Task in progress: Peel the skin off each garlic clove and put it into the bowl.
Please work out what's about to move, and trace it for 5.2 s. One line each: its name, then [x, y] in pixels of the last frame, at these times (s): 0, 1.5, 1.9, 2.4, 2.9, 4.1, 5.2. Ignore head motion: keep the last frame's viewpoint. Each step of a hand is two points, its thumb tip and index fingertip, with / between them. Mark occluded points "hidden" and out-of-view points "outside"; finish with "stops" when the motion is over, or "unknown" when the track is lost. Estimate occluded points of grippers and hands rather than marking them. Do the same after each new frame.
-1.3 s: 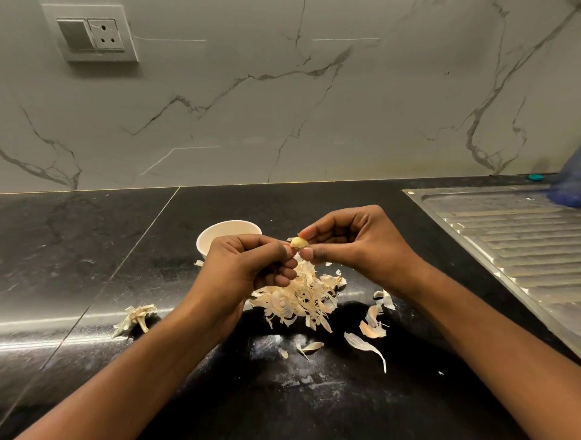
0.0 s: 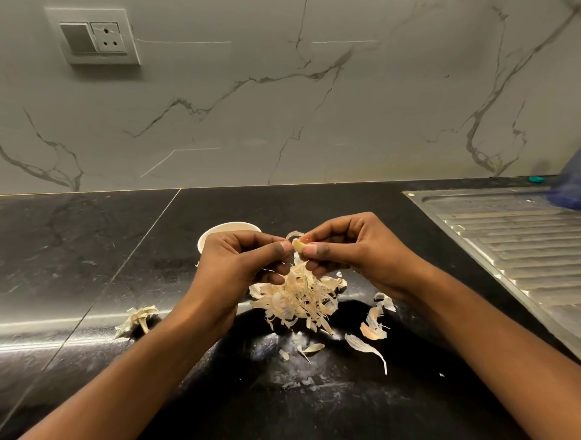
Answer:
garlic clove with pinkish skin: [371, 332] [371, 332] [371, 332] [363, 321] [316, 265] [299, 251] [298, 240]
left hand: [285, 251]/[285, 250] [304, 272]/[296, 277] [317, 286]/[313, 290] [303, 282]/[316, 290] [319, 283]/[312, 272] [297, 259]/[301, 254] [290, 250]/[296, 245]
right hand: [313, 250]/[302, 243] [275, 212]/[274, 211] [352, 287]/[344, 286] [360, 327]/[360, 315] [323, 267]/[319, 255] [302, 248]/[304, 254] [313, 242]/[308, 234]

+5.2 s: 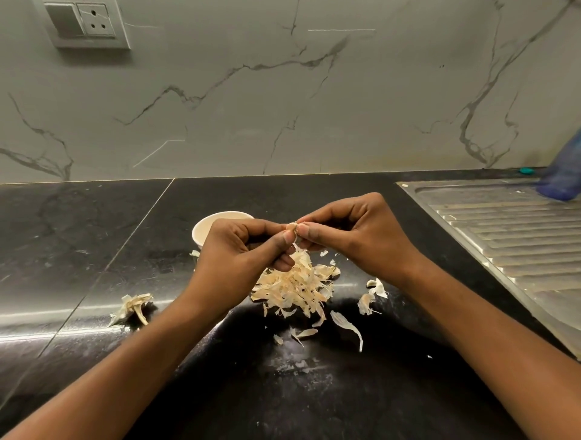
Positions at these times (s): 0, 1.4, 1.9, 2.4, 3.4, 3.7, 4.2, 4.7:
garlic clove with pinkish skin: [292, 228] [294, 237] [295, 237] [296, 240] [299, 245] [297, 238] [294, 237] [286, 232]
left hand: [285, 238]/[290, 233] [286, 243]/[298, 246] [286, 243]/[297, 249] [288, 246]/[297, 254] [291, 249]/[301, 255] [289, 244]/[300, 249] [290, 246]/[287, 228] [287, 243]/[284, 211]
right hand: [307, 230]/[302, 223] [301, 237]/[300, 239] [302, 239]/[302, 237] [307, 241]/[304, 238] [309, 245]/[308, 242] [307, 237]/[308, 236] [301, 241]/[303, 237] [319, 241]/[313, 237]

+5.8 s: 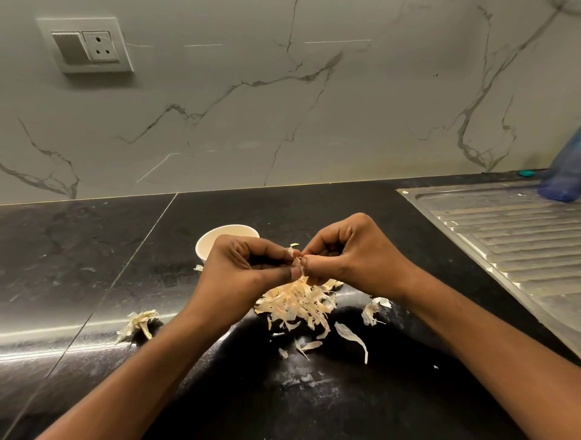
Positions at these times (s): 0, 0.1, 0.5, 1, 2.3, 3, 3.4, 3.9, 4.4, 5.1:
garlic clove with pinkish skin: [299, 263] [299, 258] [301, 251] [288, 244] [298, 258] [299, 252] [300, 249] [296, 255] [290, 247] [291, 252]
left hand: [295, 274]/[294, 257] [294, 271]/[293, 252] [292, 264]/[293, 243] [285, 255]/[287, 234] [297, 271]/[297, 250] [294, 268]/[291, 246] [295, 265]/[292, 243] [297, 266]/[293, 247] [289, 260]/[285, 230] [285, 256]/[283, 233]
right hand: [305, 261]/[305, 258] [306, 256]/[306, 254] [309, 249]/[307, 247] [314, 268]/[312, 261] [309, 259]/[303, 263] [309, 250]/[303, 255] [314, 250]/[306, 254] [309, 253]/[305, 253] [314, 253]/[309, 242] [303, 250]/[300, 251]

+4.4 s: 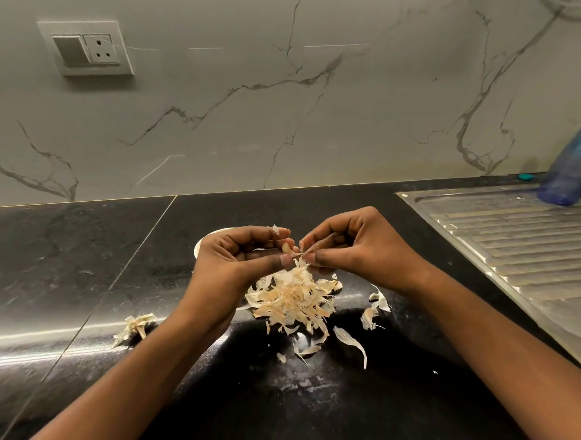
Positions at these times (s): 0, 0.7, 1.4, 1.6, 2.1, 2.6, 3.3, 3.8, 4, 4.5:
garlic clove with pinkish skin: [289, 250] [290, 256] [280, 237] [280, 241] [284, 247] [289, 244] [287, 243] [288, 244] [286, 242] [291, 259]
left hand: [288, 264]/[284, 234] [284, 260]/[282, 236] [272, 249]/[270, 221] [277, 255]/[272, 227] [286, 261]/[278, 236] [281, 250]/[276, 231] [275, 246]/[277, 237] [285, 258]/[282, 239] [283, 256]/[283, 235] [290, 270]/[287, 255]
right hand: [313, 257]/[308, 246] [302, 254]/[299, 255] [322, 233]/[318, 244] [306, 261]/[313, 259] [298, 256]/[294, 235] [302, 252]/[298, 236] [301, 247]/[296, 238] [305, 237]/[304, 239] [311, 237]/[310, 233] [301, 263]/[297, 259]

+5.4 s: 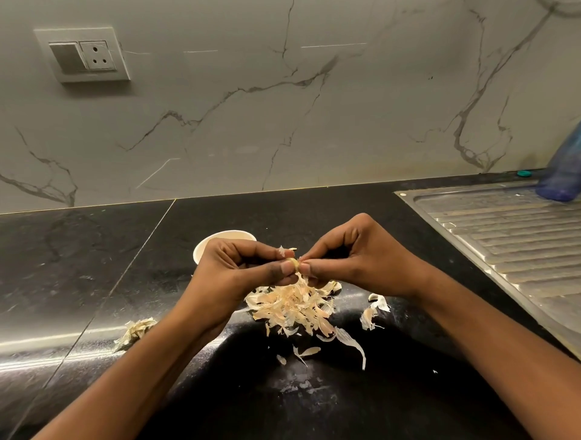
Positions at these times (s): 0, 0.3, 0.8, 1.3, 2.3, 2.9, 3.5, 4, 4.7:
small garlic clove with whitish skin: [368, 318] [368, 318] [368, 318] [368, 318] hidden [368, 320] [347, 319] [341, 327] [319, 287]
left hand: [288, 271]/[291, 261] [288, 273]/[292, 261] [283, 265]/[292, 247] [285, 263]/[289, 248] [224, 241]/[222, 236] [310, 289]/[307, 293] [310, 286]/[310, 280] [312, 289]/[313, 285] [317, 297]/[318, 281]
right hand: [310, 265]/[303, 261] [310, 265]/[303, 261] [312, 251]/[305, 249] [308, 248]/[305, 248] [319, 269]/[313, 276] [375, 323]/[360, 311] [353, 308]/[337, 295] [348, 322]/[340, 314] [326, 280]/[320, 281]

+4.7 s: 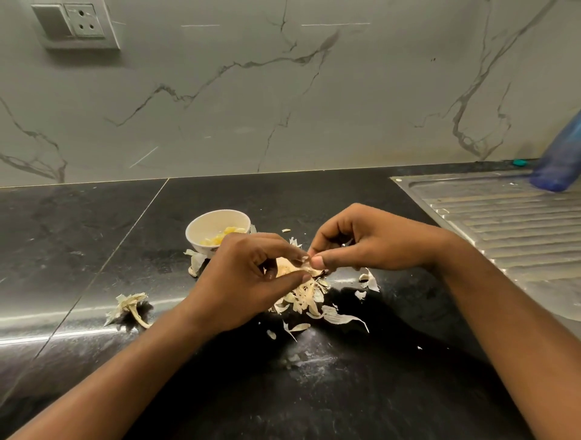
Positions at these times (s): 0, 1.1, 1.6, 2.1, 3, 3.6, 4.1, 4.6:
small garlic clove with whitish skin: [310, 265] [286, 235] [288, 225] [287, 227] [287, 231] [285, 227] [287, 225] [283, 229]
left hand: [308, 275]/[310, 259] [280, 246]/[277, 241] [273, 233]/[286, 222] [274, 235]/[283, 221] [280, 241]/[279, 232] [276, 237]/[277, 226] [277, 234]/[279, 222] [272, 231]/[275, 219]
right hand: [317, 258]/[312, 260] [292, 236]/[289, 235] [307, 224]/[301, 221] [302, 231]/[299, 223] [298, 229]/[293, 227] [297, 226]/[293, 226] [296, 222]/[297, 223] [293, 223]/[293, 224]

